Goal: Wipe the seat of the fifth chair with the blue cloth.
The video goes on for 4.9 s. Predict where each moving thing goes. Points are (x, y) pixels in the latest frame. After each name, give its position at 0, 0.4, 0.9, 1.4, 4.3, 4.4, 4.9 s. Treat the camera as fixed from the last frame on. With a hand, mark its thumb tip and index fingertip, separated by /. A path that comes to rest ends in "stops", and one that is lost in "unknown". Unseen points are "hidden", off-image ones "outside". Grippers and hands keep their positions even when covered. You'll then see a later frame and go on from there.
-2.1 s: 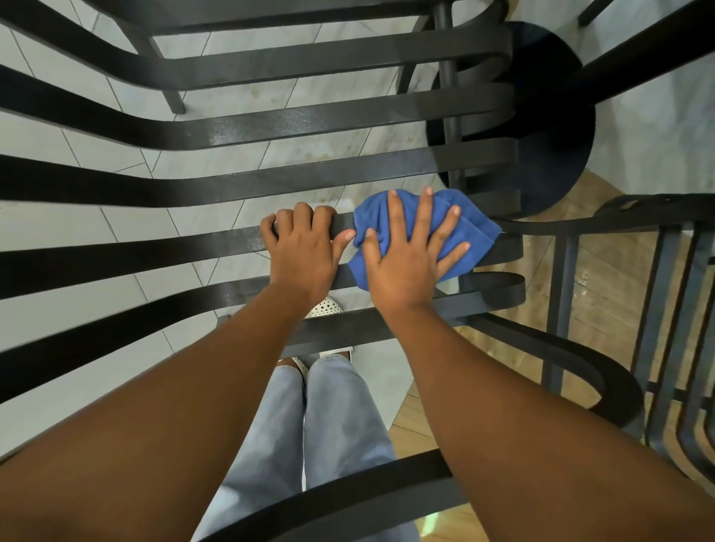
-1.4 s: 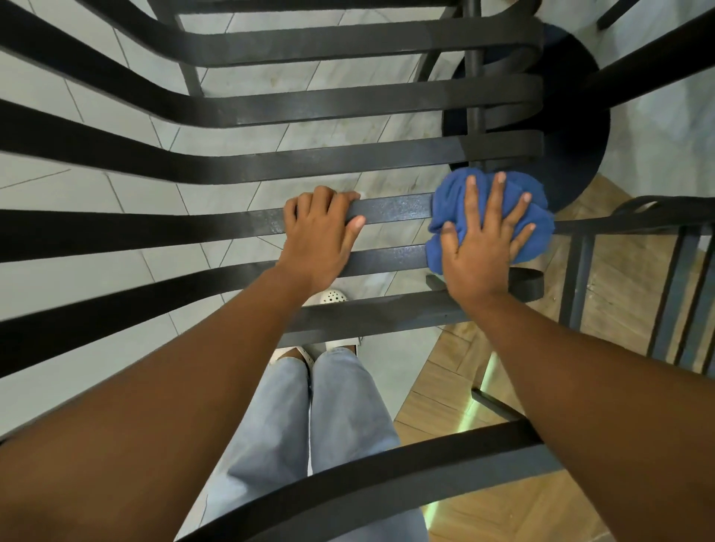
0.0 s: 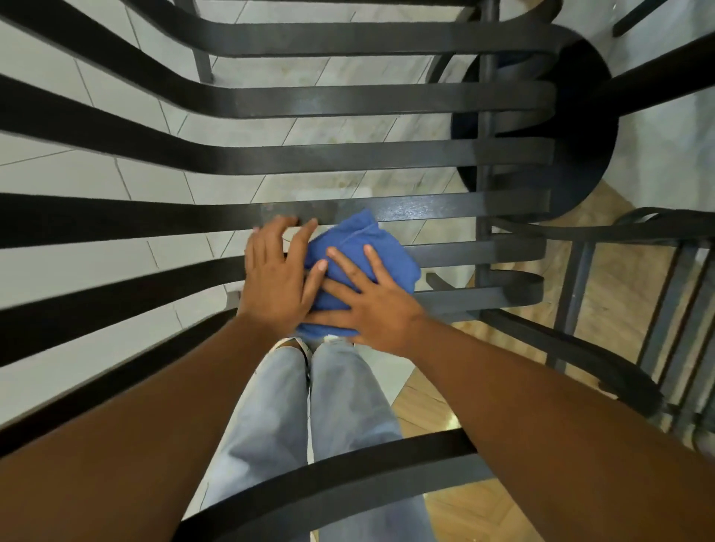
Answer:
blue cloth: (355, 268) (433, 266) (425, 264) (460, 261) (194, 203) (173, 168) (177, 23)
left hand: (322, 254)/(308, 224) (333, 269)/(313, 244) (357, 254)/(340, 254) (393, 251)/(377, 253) (204, 158)/(262, 55) (177, 97)/outside outside
right hand: (341, 323)/(306, 303) (419, 313)/(393, 269) (393, 310)/(374, 263) (427, 315)/(411, 254) (221, 163)/(307, 152) (213, 123)/(288, 134) (124, 62)/(310, 4)

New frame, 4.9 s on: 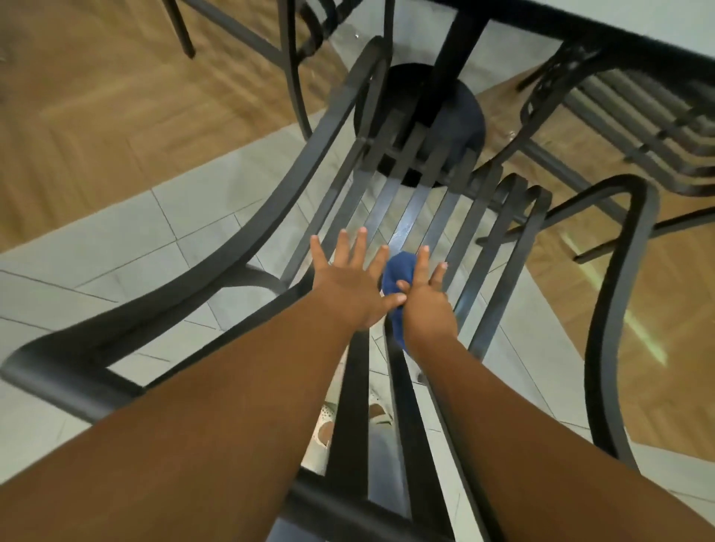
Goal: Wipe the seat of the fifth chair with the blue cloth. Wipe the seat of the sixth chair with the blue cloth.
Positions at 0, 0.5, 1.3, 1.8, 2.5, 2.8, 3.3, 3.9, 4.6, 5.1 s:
blue cloth: (399, 293) (356, 283) (223, 158) (170, 98) outside outside outside outside outside outside
left hand: (404, 288)/(385, 234) (330, 238)/(332, 223) (198, 125)/(211, 125) (154, 65)/(169, 70) outside outside outside outside outside outside
right hand: (399, 318)/(421, 246) (368, 244)/(377, 252) (228, 133)/(252, 121) (174, 90)/(185, 70) outside outside outside outside outside outside

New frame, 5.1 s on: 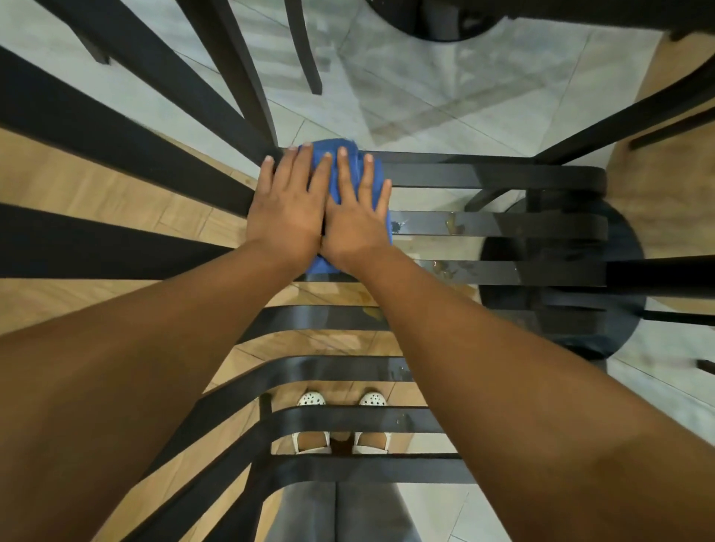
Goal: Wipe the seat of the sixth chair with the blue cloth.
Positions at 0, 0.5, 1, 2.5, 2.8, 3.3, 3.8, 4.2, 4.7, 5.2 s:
blue cloth: (344, 203) (439, 203) (461, 206) (540, 209) (555, 215) (373, 241) (338, 255) (400, 272) (493, 278) (552, 280)
left hand: (315, 216)/(319, 139) (336, 195)/(333, 146) (359, 214)/(352, 181) (416, 217)/(382, 215) (411, 216)/(388, 207) (357, 186)/(351, 176) (341, 262)/(341, 239) (367, 257)/(366, 241) (428, 266)/(415, 255) (444, 264)/(417, 251)
right hand: (307, 225)/(317, 156) (396, 206)/(431, 150) (416, 203)/(436, 157) (506, 187)/(552, 161) (522, 196)/(559, 166) (342, 267)/(332, 234) (301, 311)/(314, 245) (350, 298)/(373, 236) (442, 283)/(487, 240) (513, 270)/(548, 250)

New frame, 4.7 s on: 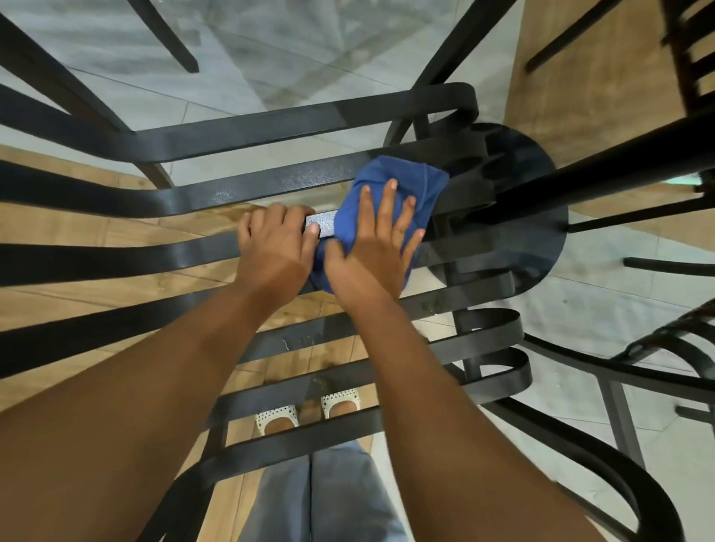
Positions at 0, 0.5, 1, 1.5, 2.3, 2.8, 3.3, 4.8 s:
blue cloth: (382, 219) (442, 208) (451, 212) (440, 249) (426, 264) (347, 285) (341, 297) (249, 336)
left hand: (310, 222)/(304, 215) (332, 217)/(308, 211) (342, 211)/(319, 184) (443, 255)/(428, 210) (487, 298)/(467, 239) (377, 313)/(342, 264) (352, 297)/(331, 260) (243, 332)/(235, 280)
right hand: (333, 237)/(367, 182) (402, 207)/(434, 180) (420, 220)/(439, 182) (452, 250)/(447, 205) (442, 233)/(441, 206) (410, 268)/(409, 222) (403, 275)/(399, 230) (370, 300)/(363, 235)

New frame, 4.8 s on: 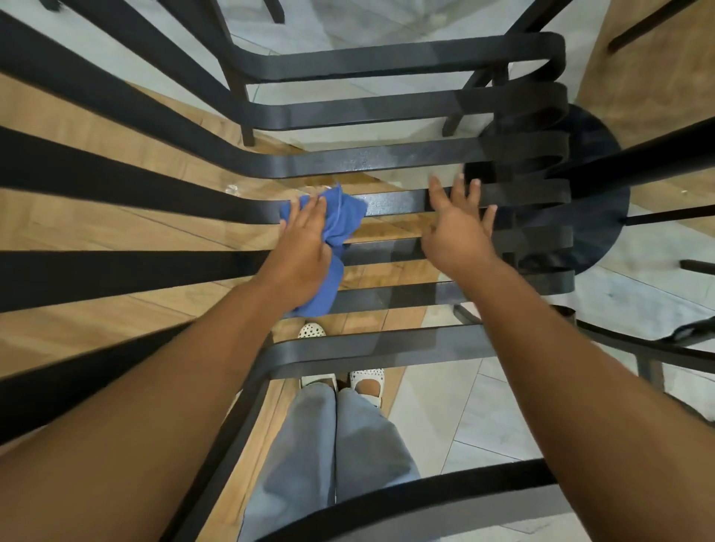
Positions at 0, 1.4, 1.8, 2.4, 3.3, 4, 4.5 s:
blue cloth: (324, 244) (357, 257) (421, 256) (467, 253) (542, 311) (514, 302) (451, 297)
left hand: (320, 238)/(318, 192) (323, 252)/(318, 220) (379, 259)/(369, 226) (426, 250)/(424, 224) (406, 252)/(407, 219) (354, 267)/(361, 236) (320, 259)/(327, 232)
right hand: (434, 229)/(436, 168) (315, 291)/(327, 234) (393, 272)/(398, 227) (432, 260)/(446, 219) (507, 320)/(534, 260) (482, 344)/(498, 257) (442, 332)/(415, 285)

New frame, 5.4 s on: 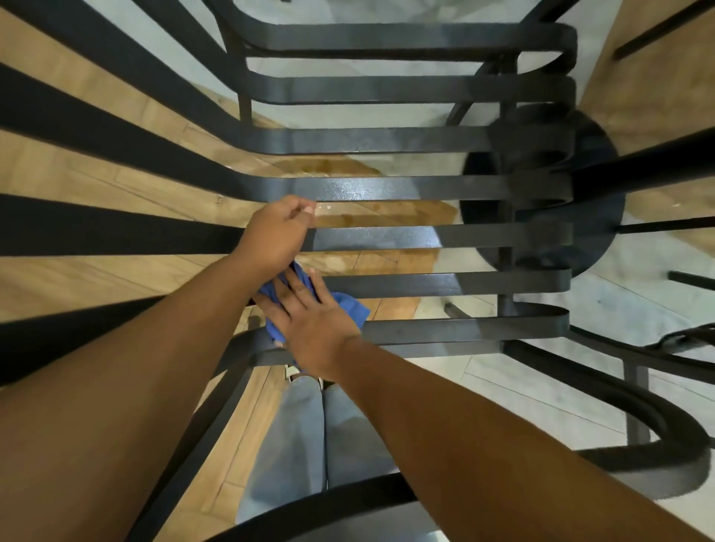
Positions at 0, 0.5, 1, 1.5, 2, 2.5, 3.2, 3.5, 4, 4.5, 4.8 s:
blue cloth: (311, 306) (427, 296) (523, 291) (539, 284) (412, 280) (392, 284) (423, 214) (427, 206) (429, 255) (462, 280) outside
left hand: (308, 203)/(318, 201) (379, 242)/(371, 215) (407, 251)/(403, 204) (414, 253)/(404, 207) (398, 231)/(404, 258) (408, 242)/(402, 242) (423, 175)/(428, 191) (421, 166)/(427, 182) (420, 189)/(406, 126) (521, 188)/(489, 202) outside/(714, 62)
right hand: (279, 330)/(253, 280) (388, 313)/(399, 263) (483, 291)/(532, 256) (514, 277)/(559, 247) (430, 279)/(444, 231) (432, 262)/(425, 246) (444, 218)/(448, 194) (431, 217)/(457, 177) (474, 180)/(510, 173) (445, 251)/(467, 253) (697, 222)/outside

